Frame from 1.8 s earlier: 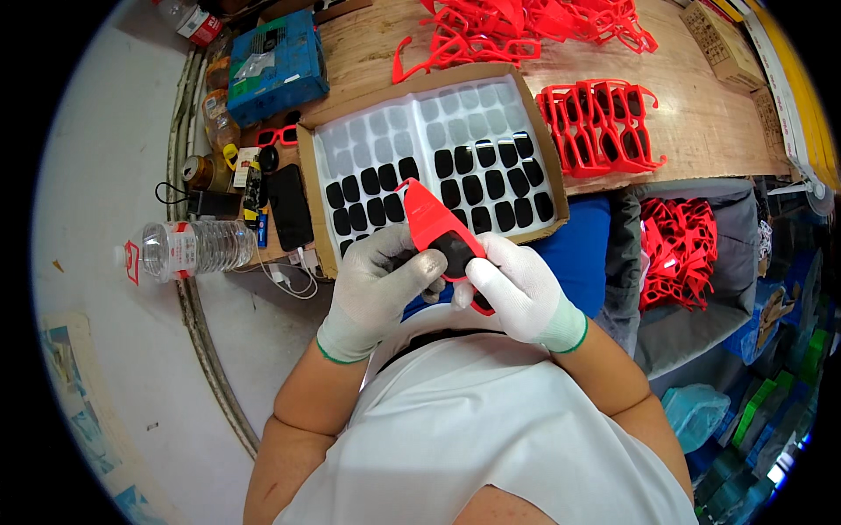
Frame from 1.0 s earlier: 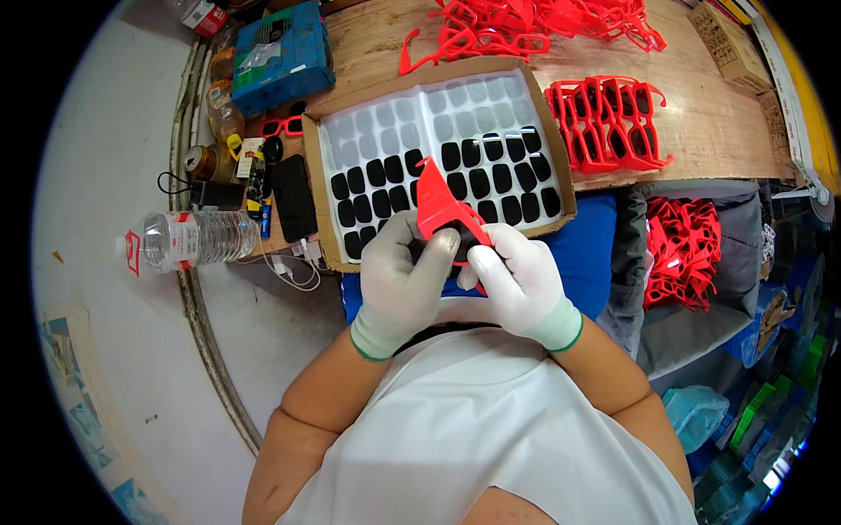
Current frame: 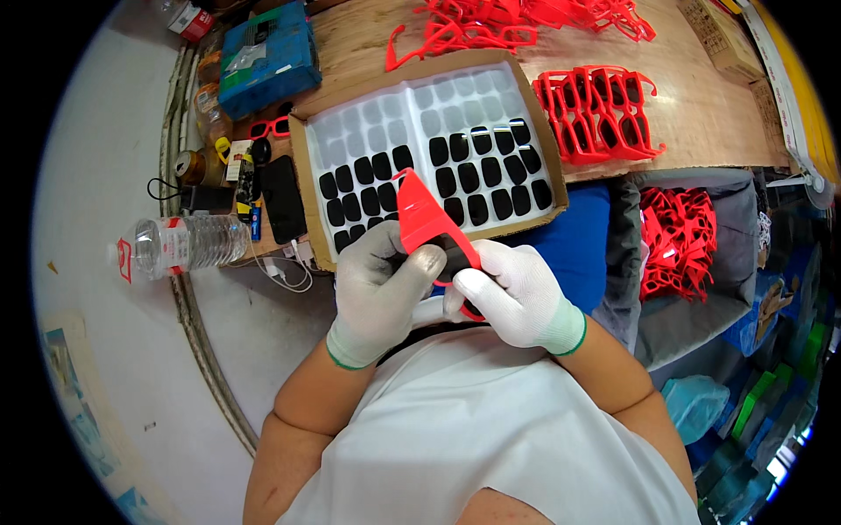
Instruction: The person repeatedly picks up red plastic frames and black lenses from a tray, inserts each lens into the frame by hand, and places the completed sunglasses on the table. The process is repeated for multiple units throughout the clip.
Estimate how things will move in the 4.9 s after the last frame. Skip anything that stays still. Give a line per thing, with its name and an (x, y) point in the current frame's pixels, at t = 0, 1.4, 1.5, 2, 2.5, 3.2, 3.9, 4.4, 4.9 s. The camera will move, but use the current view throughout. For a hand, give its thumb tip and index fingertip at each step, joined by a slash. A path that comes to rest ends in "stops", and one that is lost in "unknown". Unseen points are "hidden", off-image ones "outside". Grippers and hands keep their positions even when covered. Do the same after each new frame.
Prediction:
red sunglasses frame: (443, 253) (494, 203) (637, 94) (646, 116) stops
red sunglasses frame: (427, 43) (427, 43) (427, 43) (392, 15) (374, 191) (463, 223) (458, 238) (461, 238) (466, 244)
black lens: (444, 255) (489, 209) (632, 98) stops
black lens: hidden hidden hidden hidden hidden (468, 232) (461, 246) (461, 249) (466, 255)
left hand: (431, 255)/(442, 247) (485, 197)/(488, 177) (434, 61)/(412, 49) (380, 29)/(375, 32) (343, 195)/(357, 183) (448, 251)/(455, 243) (437, 263)/(448, 262) (444, 261)/(448, 258) (447, 266)/(458, 263)
right hand: (464, 275)/(454, 283) (523, 240)/(511, 171) (631, 146)/(641, 106) (602, 119)/(603, 100) (437, 165)/(438, 158) (482, 233)/(485, 215) (484, 249)/(461, 247) (476, 243)/(461, 248) (487, 249)/(461, 246)

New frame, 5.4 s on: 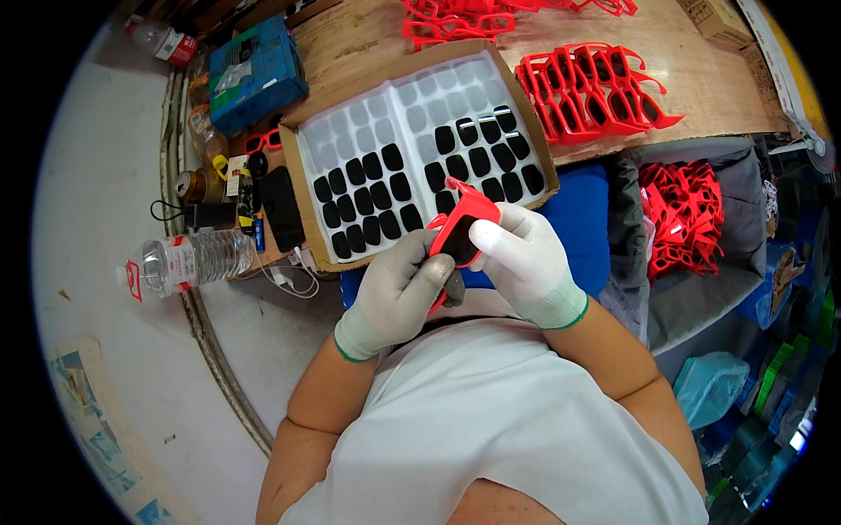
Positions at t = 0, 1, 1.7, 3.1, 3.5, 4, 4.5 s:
red sunglasses frame: (456, 232) (456, 232) (476, 227) (492, 166) (456, 192) (448, 216) (449, 219)
black lens: (459, 241) (457, 245) (492, 237) (514, 200) (471, 242) (475, 265) (482, 270)
black lens: hidden hidden (401, 142) (387, 153) (409, 210) (441, 219) (445, 215)
left hand: (442, 262)/(455, 252) (448, 263)/(446, 256) (476, 254)/(466, 243) (394, 157)/(378, 148) (406, 205)/(399, 192) (427, 224)/(433, 208) (429, 224)/(434, 213)
right hand: (476, 226)/(458, 229) (470, 242)/(472, 251) (494, 241)/(529, 157) (535, 205)/(499, 176) (475, 253)/(451, 180) (470, 236)/(455, 244) (471, 233)/(458, 245)

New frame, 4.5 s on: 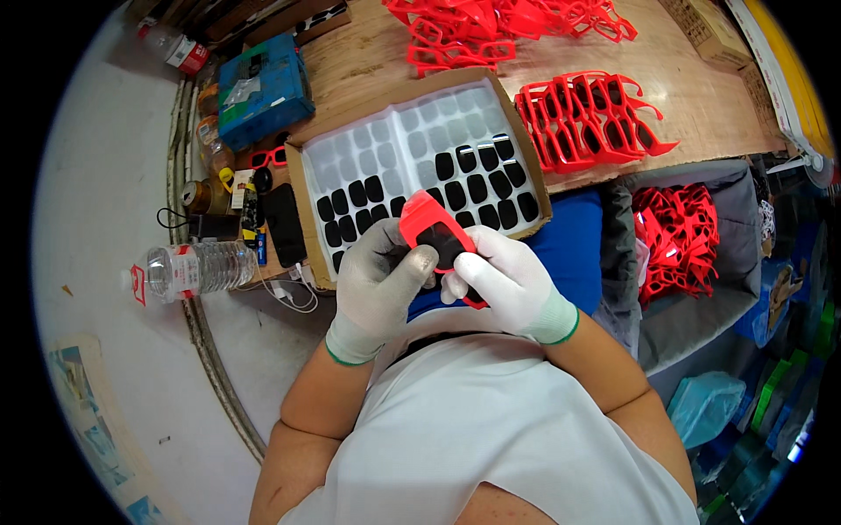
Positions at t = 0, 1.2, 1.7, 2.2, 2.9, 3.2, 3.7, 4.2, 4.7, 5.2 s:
red sunglasses frame: (444, 247) (442, 247) (436, 256) (439, 255) (434, 271) (427, 284) (425, 274) (403, 276) (433, 258) (437, 255)
black lens: (440, 244) (439, 249) (435, 268) (437, 259) (441, 289) (431, 307) (427, 291) (408, 294) (429, 266) (432, 261)
left hand: (425, 251)/(430, 240) (428, 252)/(430, 245) (424, 276)/(431, 260) (428, 256)/(429, 250) (428, 300)/(437, 286) (416, 324)/(428, 306) (407, 292)/(415, 281) (391, 302)/(400, 283) (429, 271)/(425, 262) (427, 268)/(433, 260)
right hand: (464, 260)/(452, 272) (460, 264)/(449, 266) (457, 278)/(448, 281) (456, 273)/(449, 279) (453, 306)/(442, 307) (438, 318)/(435, 316) (441, 309)/(448, 321) (424, 308)/(424, 315) (445, 279)/(452, 291) (449, 279)/(456, 289)

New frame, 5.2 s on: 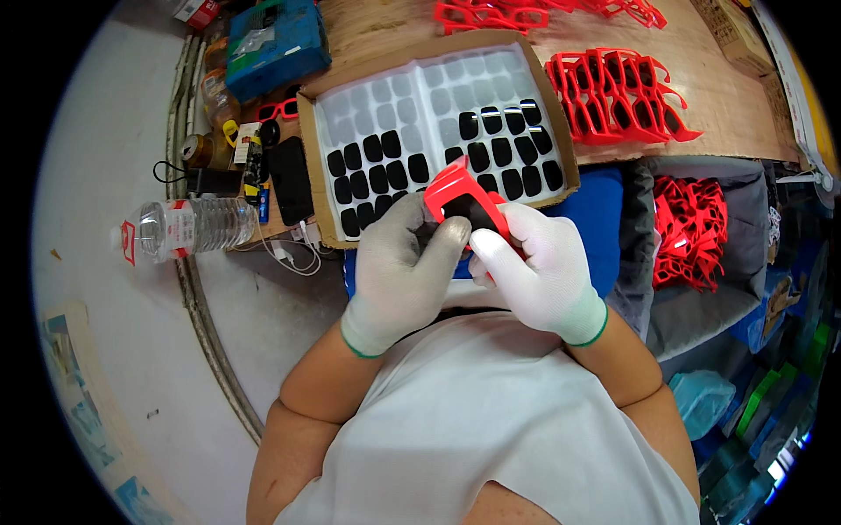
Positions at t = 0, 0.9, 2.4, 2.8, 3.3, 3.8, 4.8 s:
red sunglasses frame: (469, 210) (466, 204) (669, 82) (646, 76) (659, 92) (648, 82) (623, 74)
black lens: (468, 214) (463, 205) (662, 77) (637, 62) (653, 93) (642, 77) hidden
left hand: (457, 224)/(462, 216) (457, 219)/(455, 212) (566, 109)/(541, 86) (571, 120)/(544, 89) (591, 125)/(564, 77) (593, 140)/(567, 86) (467, 23)/(421, 2)
right hand: (482, 237)/(487, 250) (482, 226)/(472, 229) (666, 114)/(668, 83) (646, 88)/(639, 75) (663, 108)/(661, 97) (638, 102)/(640, 79) (666, 43)/(673, 38)

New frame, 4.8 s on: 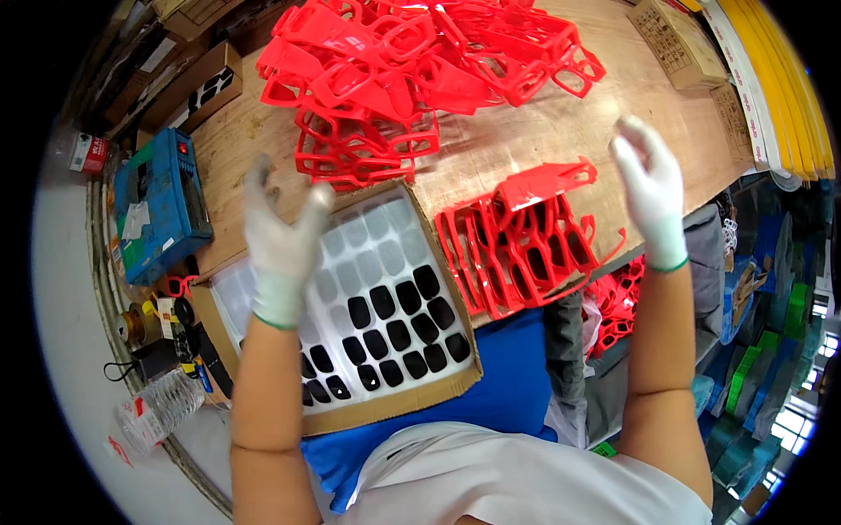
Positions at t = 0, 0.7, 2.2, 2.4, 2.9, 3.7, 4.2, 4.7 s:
pile of red frames: (410, 72) (400, 71) (329, 95) (325, 98) (328, 96) (348, 85) (363, 89) (363, 89)
left hand: (327, 191)/(272, 159) (287, 109)/(283, 78) (273, 164)/(240, 161) (252, 159)/(229, 137) (260, 166)/(237, 138) (266, 158)/(255, 143) (245, 169)/(241, 164) (216, 186)/(221, 183)
right hand: (609, 140)/(618, 118) (536, 25)/(525, 38) (316, 27)/(300, 16) (330, 8)/(301, 6) outside (374, 156)/(342, 111) (377, 290)/(355, 243) (416, 348)/(399, 325)

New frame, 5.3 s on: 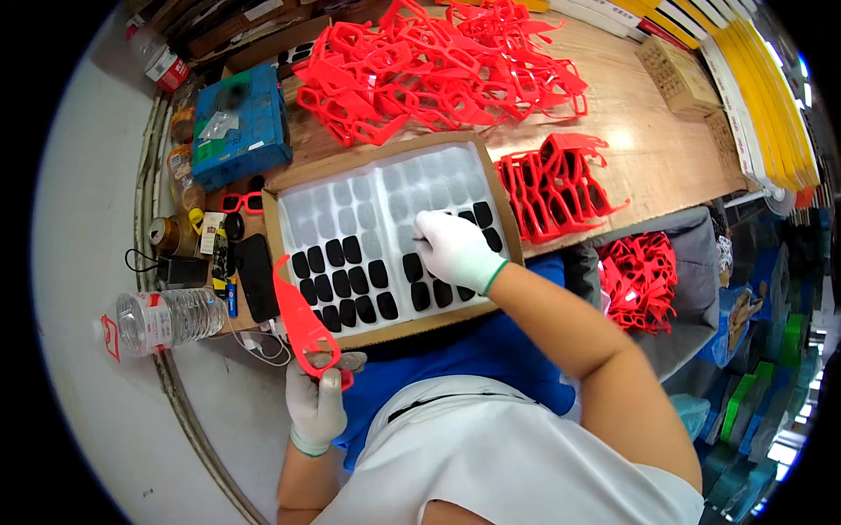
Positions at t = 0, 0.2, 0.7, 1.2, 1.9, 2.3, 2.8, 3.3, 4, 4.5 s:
red sunglasses frame: (315, 348) (340, 358) (413, 322) (402, 360) stops
black lens: (420, 268) (421, 286) (422, 338) (401, 375) stops
left hand: (335, 372)/(332, 354) (349, 386)/(347, 372) (414, 352)/(420, 336) (398, 388)/(410, 372) (402, 383)/(404, 372) (406, 384)/(408, 376) (403, 381)/(408, 374) (400, 386)/(407, 374) (398, 389)/(410, 378) (404, 384)/(399, 377)
right hand: (425, 246)/(426, 237) (449, 333)/(439, 325) (438, 346)/(432, 332) (417, 363)/(406, 358) (422, 367)/(406, 358) (423, 367)/(407, 354) (426, 369)/(407, 361) (426, 370)/(408, 358) (427, 366)/(410, 363) (422, 378)/(408, 363)

